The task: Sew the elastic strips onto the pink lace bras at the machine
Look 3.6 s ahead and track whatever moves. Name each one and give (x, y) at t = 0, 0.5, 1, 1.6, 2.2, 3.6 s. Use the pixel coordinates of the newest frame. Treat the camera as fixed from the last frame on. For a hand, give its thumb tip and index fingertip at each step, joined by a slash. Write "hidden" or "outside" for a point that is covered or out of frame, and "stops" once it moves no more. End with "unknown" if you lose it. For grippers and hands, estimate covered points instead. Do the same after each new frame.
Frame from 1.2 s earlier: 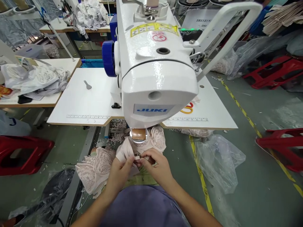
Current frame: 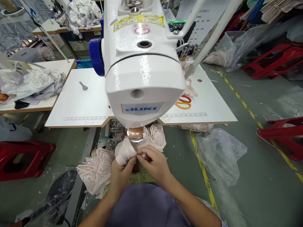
pink lace bra: (138, 145) (141, 146) (139, 147) (143, 146) (146, 144) (128, 138)
left hand: (135, 157)/(136, 152) (140, 161)/(140, 164) (135, 158)/(138, 156) (143, 165)/(145, 159) (147, 158)/(145, 160) (131, 150)/(138, 138)
right hand: (139, 155)/(138, 155) (142, 161)/(141, 164) (148, 155)/(145, 155) (152, 161)/(152, 161) (146, 160)/(146, 160) (141, 133)/(140, 134)

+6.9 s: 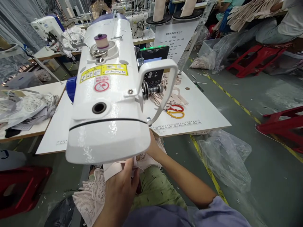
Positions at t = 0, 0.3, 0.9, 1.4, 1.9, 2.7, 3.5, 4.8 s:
pink lace bra: (135, 163) (133, 163) (146, 176) (141, 163) (139, 165) (146, 163) (136, 171) (133, 171)
red and yellow scissors: (174, 111) (174, 111) (174, 111) (174, 111) (174, 111) (174, 110) (162, 191) (145, 188)
left hand: (133, 168)/(129, 150) (132, 171)/(124, 153) (151, 218)/(149, 191) (136, 175)/(137, 186) (132, 179)/(135, 189) (132, 174)/(132, 183) (125, 175)/(129, 185) (122, 177)/(124, 186)
right hand: (132, 133)/(130, 131) (137, 135)/(136, 129) (149, 175)/(148, 181) (141, 175)/(135, 171) (137, 179)/(131, 171) (176, 123)/(169, 116) (165, 204)/(158, 188) (145, 195)/(142, 183)

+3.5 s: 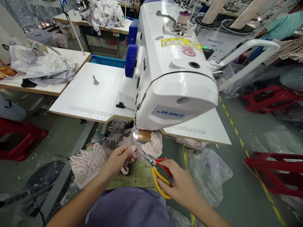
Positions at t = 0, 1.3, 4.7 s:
pink lace bra: (144, 148) (142, 147) (129, 147)
red and yellow scissors: (159, 172) (144, 166) (191, 109)
left hand: (134, 148)/(135, 157) (131, 149)/(129, 157) (138, 150)/(140, 133)
right hand: (160, 180)/(157, 167) (144, 170)/(143, 161) (151, 118)/(150, 117)

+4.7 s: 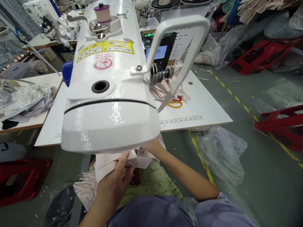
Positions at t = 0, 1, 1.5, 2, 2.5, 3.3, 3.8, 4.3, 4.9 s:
pink lace bra: (128, 159) (130, 153) (135, 161) (157, 164) (148, 152) (148, 146) stops
pink lace bra: (89, 188) (89, 188) (89, 188) (89, 188) (89, 188) (110, 209) (161, 190) (160, 179) (149, 208)
pink elastic strap: hidden hidden hidden hidden hidden hidden hidden (161, 87) (151, 166)
left hand: (131, 167)/(127, 148) (135, 167)/(130, 147) (151, 199)/(139, 172) (132, 177)/(133, 166) (119, 165)/(122, 155) (114, 190)/(116, 195) (151, 170)/(148, 177) (145, 170)/(145, 173) (149, 175)/(155, 187)
right hand: (134, 129)/(133, 127) (143, 139)/(142, 140) (148, 164)/(146, 162) unknown

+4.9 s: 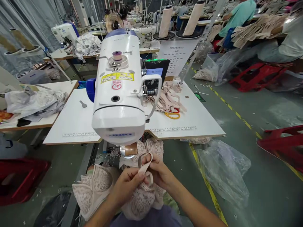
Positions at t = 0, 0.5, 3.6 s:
pink lace bra: (141, 195) (144, 171) (137, 170)
pink elastic strap: (146, 165) (146, 146) hidden
left hand: (144, 171)/(148, 184) (137, 161)/(142, 152) (129, 154)/(133, 150)
right hand: (150, 167)/(148, 167) (147, 139)/(145, 142) (134, 133)/(133, 133)

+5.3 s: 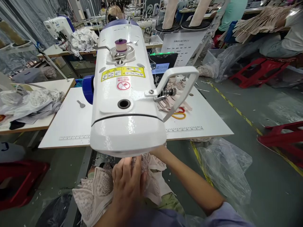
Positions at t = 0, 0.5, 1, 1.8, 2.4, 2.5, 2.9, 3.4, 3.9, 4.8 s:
pink lace bra: (148, 183) (150, 181) (141, 174) (141, 172) (144, 183) (147, 187) (180, 201) (149, 183) (142, 195) (146, 207)
pink elastic strap: hidden hidden hidden (133, 140) (135, 142) (138, 144) (169, 154) (190, 162) (144, 189) (143, 205)
left hand: (141, 170)/(140, 156) (141, 168)/(141, 154) (124, 160)/(120, 154) (127, 152)/(121, 153) (135, 160)/(131, 160) (138, 164)/(135, 164) (160, 197)/(157, 203) (116, 169)/(115, 165) (141, 192)/(143, 186) (140, 214)/(145, 217)

